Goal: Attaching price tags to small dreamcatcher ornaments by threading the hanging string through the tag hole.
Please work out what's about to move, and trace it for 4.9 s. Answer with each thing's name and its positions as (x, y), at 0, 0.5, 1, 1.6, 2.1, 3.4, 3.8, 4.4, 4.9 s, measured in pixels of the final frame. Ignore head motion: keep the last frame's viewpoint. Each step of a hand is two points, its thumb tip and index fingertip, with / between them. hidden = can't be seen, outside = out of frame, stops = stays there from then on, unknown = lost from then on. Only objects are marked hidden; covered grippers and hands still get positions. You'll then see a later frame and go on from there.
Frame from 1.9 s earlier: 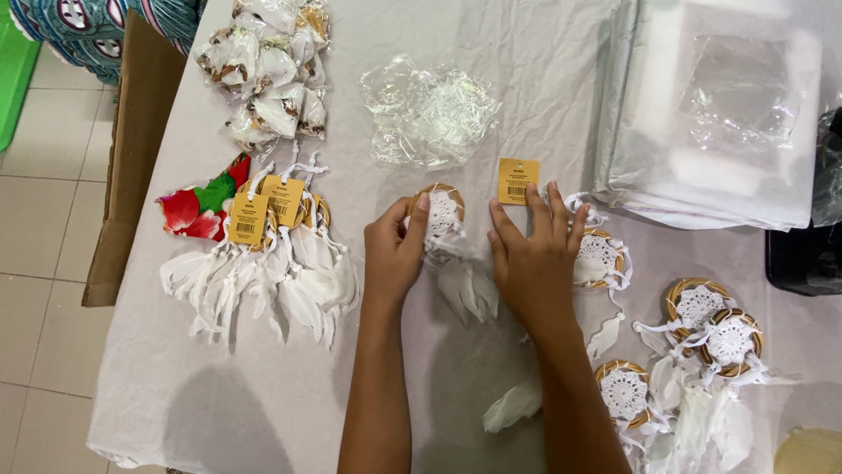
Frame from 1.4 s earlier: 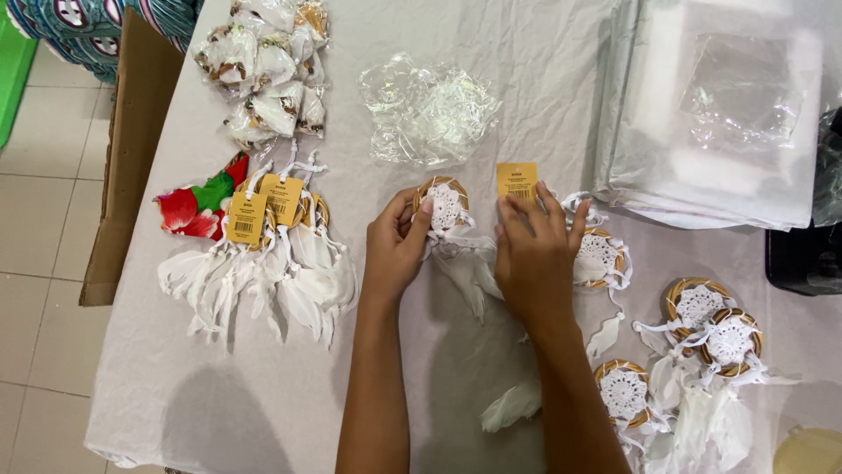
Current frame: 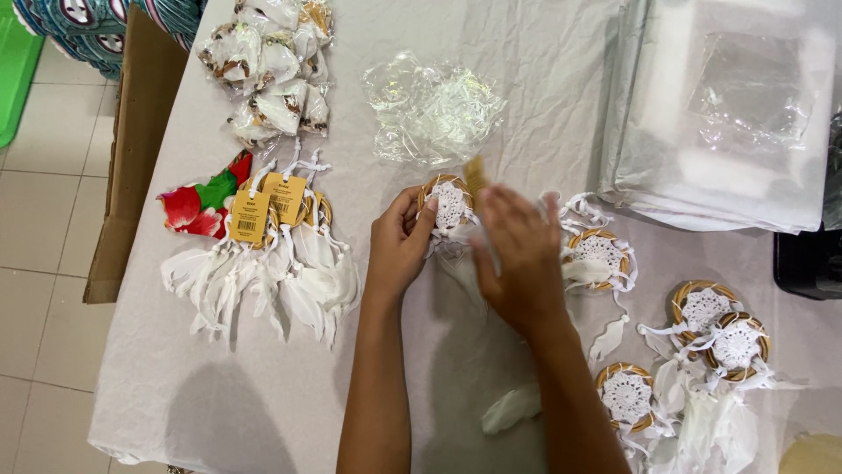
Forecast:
small white feathered dreamcatcher: (447, 205) (437, 225) (458, 239) (481, 224) (470, 216) (490, 240) (494, 241) stops
yellow barcode price tag: (475, 176) (450, 194) (471, 216) (540, 200) (541, 202) (499, 210) stops
left hand: (434, 198)/(440, 188) (438, 195)/(447, 190) (459, 206)/(472, 195) (481, 229)/(476, 194) (470, 216)/(466, 193) (482, 220)/(480, 208) (479, 214)/(480, 216) (491, 226)/(485, 218) (488, 214)/(483, 215)
right hand: (469, 237)/(480, 195) (439, 269)/(438, 225) (499, 216)/(502, 197) (558, 202)/(560, 197) (562, 204)/(569, 200) (497, 220)/(504, 221) (493, 227)/(501, 226) (495, 227)/(498, 226) (501, 224)/(506, 227)

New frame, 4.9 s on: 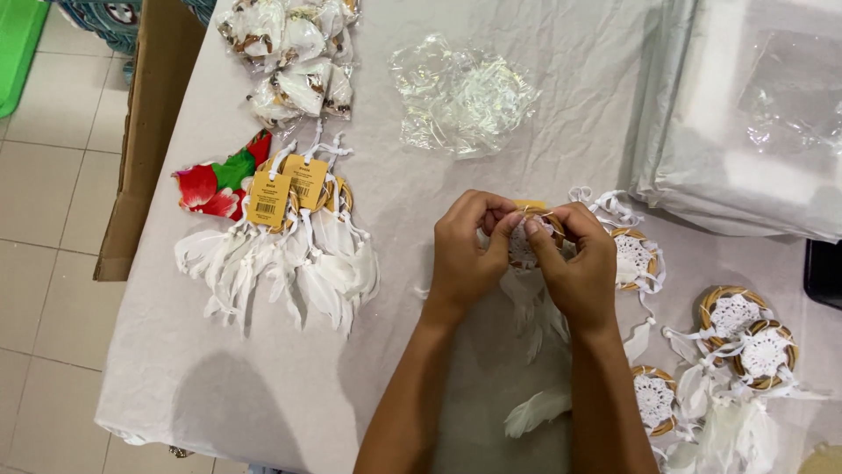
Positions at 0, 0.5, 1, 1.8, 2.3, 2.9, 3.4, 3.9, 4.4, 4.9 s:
small white feathered dreamcatcher: (529, 238) (508, 230) (576, 201) (548, 209) (523, 215) (501, 205) (507, 225) (507, 225) (525, 235) (516, 234)
yellow barcode price tag: (530, 207) (553, 188) (576, 169) (557, 179) (546, 200) (569, 191) (531, 201) (525, 199) stops
left hand: (520, 210)/(514, 211) (495, 203)/(491, 201) (489, 240)/(496, 238) (474, 197)/(468, 175) (499, 203)/(494, 190) (484, 208)/(492, 163) (495, 216)/(507, 163) (496, 216)/(507, 165) (514, 221)/(510, 200) (501, 213)/(494, 200)
right hand: (529, 221)/(534, 225) (516, 227)/(526, 228) (596, 206)/(598, 212) (562, 208)/(568, 218) (548, 218)/(545, 220) (544, 214)/(552, 208) (512, 227)/(524, 227) (509, 231)/(520, 235) (517, 226)/(519, 224) (517, 226)/(520, 230)

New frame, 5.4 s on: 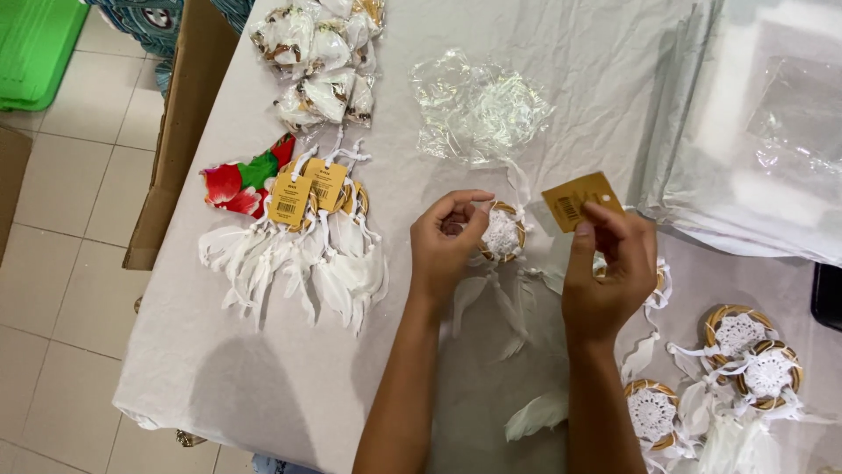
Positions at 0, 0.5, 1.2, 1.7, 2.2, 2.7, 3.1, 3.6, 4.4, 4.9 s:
small white feathered dreamcatcher: (497, 232) (503, 231) (530, 228) (558, 222) (532, 229) (510, 210) (525, 228) stops
yellow barcode price tag: (581, 201) (550, 204) (545, 210) (570, 197) (542, 207) (580, 210) (536, 220) (533, 221) stops
left hand: (488, 208)/(490, 198) (478, 211)/(485, 203) (514, 232)/(501, 191) (505, 230)/(510, 225) (518, 219)/(508, 203) (496, 206)/(483, 191) (517, 220)/(507, 195) stops
right hand: (586, 221)/(593, 203) (573, 223)/(558, 211) (545, 228)/(549, 229) (577, 222)/(570, 227) (543, 230)/(545, 228) (600, 220)/(613, 208) (556, 221)/(569, 209) (556, 223)/(566, 208) (558, 224)/(567, 212) (549, 222)/(555, 217)

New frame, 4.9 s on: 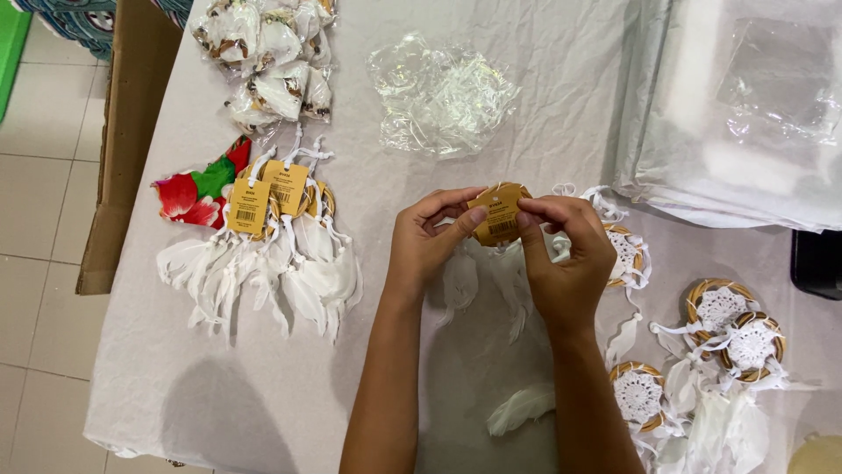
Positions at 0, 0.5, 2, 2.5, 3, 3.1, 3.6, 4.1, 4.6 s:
small white feathered dreamcatcher: (499, 219) (501, 221) (487, 223) (485, 226) (480, 227) (481, 228) (481, 238) stops
yellow barcode price tag: (500, 213) (504, 214) (488, 216) (487, 219) (483, 221) (484, 222) (484, 228) stops
white string loop: hidden hidden (565, 200) (561, 204) (549, 203) (545, 201) (501, 210) (490, 214) (477, 210)
left hand: (487, 208)/(477, 186) (492, 213)/(481, 191) (481, 211)/(467, 195) (479, 213)/(468, 198) (474, 209)/(464, 200) (475, 212)/(464, 202) (504, 220)/(492, 201) (479, 203)/(475, 202) (453, 191)/(453, 194)
right hand: (518, 209)/(524, 203) (527, 211)/(528, 206) (578, 211)/(575, 205) (559, 216)/(569, 213) (556, 217)/(564, 213) (551, 215)/(560, 211) (508, 221)/(515, 215) (508, 229)/(515, 225) (509, 234)/(515, 231)

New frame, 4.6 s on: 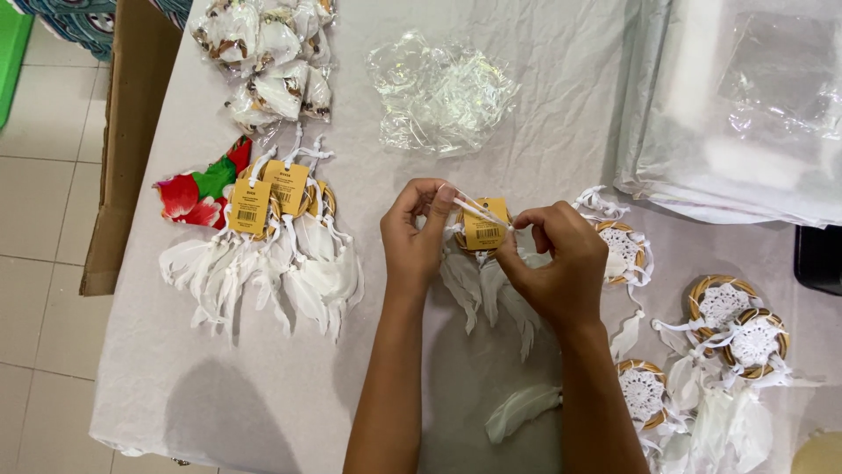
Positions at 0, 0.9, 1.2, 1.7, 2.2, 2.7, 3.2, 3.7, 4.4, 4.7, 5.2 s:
white string loop: (478, 208) (483, 213) (498, 219) (494, 205) (502, 205) (517, 213) (512, 213) (511, 213) (504, 215) stops
left hand: (454, 189)/(454, 192) (462, 190)/(458, 189) (500, 204)/(496, 202) (482, 196)/(478, 197) (499, 205)/(494, 205) (491, 236)/(458, 204) (499, 243)/(467, 212) (497, 229)/(467, 211) (485, 222)/(473, 213) stops
right hand: (510, 232)/(516, 229) (510, 244)/(517, 235) (500, 244)/(511, 173) (506, 214)/(500, 205) (510, 215)/(498, 198) (522, 209)/(524, 214) (524, 207)/(519, 207) (512, 214)/(516, 211) (511, 215)/(514, 217) (508, 215)/(507, 213) (501, 215)/(504, 213)

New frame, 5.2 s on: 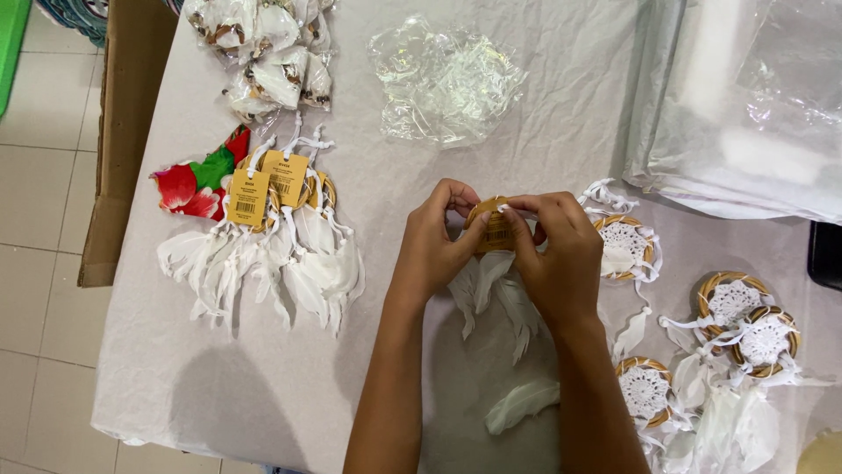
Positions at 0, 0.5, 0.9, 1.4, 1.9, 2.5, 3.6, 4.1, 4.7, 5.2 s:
white string loop: (505, 208) (505, 210) (515, 213) (516, 214) (515, 217) (520, 219) (496, 214) (506, 213) (485, 198) (485, 197)
left hand: (491, 215)/(477, 207) (496, 219)/(483, 210) (502, 222)/(488, 212) (500, 221)/(488, 211) (500, 220)/(491, 207) (496, 223)/(493, 206) (469, 211)/(476, 209) (490, 219)/(492, 199) (466, 189)/(467, 185) (470, 189)/(467, 179)
right hand: (506, 207)/(509, 205) (508, 207)/(515, 211) (514, 207)/(521, 210) (510, 210)/(516, 208) (508, 215)/(508, 214) (510, 216)/(519, 214) (509, 213)/(509, 209) (510, 212)/(511, 207) (508, 212)/(514, 207) (496, 223)/(499, 219)

